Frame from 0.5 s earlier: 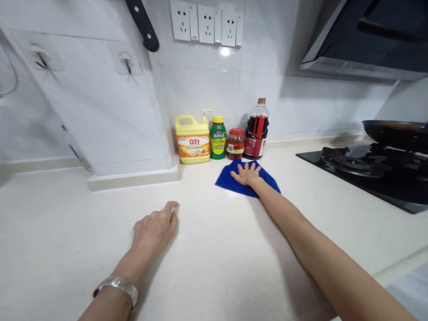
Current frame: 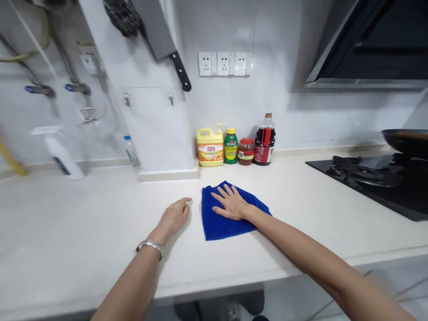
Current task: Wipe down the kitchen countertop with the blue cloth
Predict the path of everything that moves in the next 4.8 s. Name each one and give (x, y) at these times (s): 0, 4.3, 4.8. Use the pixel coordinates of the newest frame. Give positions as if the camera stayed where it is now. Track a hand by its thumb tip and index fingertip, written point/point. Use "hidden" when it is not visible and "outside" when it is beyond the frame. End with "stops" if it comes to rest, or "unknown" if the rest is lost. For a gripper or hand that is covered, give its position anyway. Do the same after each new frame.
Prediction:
blue cloth: (231, 211) (42, 196) (3, 209)
right hand: (211, 209)/(211, 194) (21, 193)/(45, 183) outside

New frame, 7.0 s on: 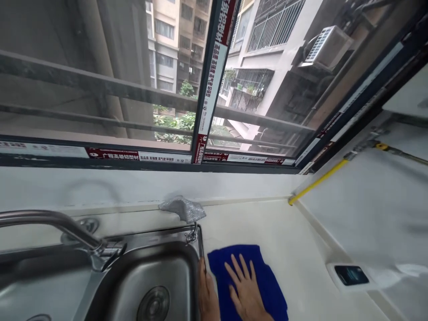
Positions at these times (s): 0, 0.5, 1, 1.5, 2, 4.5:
blue cloth: (246, 284) (223, 228) (226, 232) (247, 267) (225, 232) (234, 218)
right hand: (230, 286)/(225, 264) (208, 226)/(208, 212) (212, 230)/(213, 218) (236, 281)/(231, 261) (209, 229)/(209, 216) (223, 210)/(221, 205)

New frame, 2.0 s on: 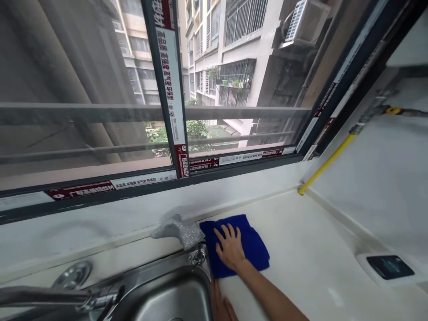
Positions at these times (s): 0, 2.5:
blue cloth: (234, 244) (242, 225)
right hand: (216, 245)/(214, 229) (228, 218)/(225, 213)

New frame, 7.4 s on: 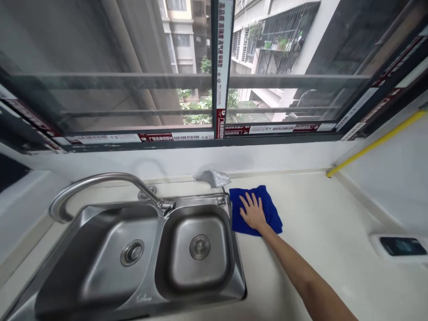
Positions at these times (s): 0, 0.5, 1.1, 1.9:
blue cloth: (255, 210) (273, 315) outside outside
right hand: (242, 209)/(240, 197) (256, 312)/(245, 288) outside outside

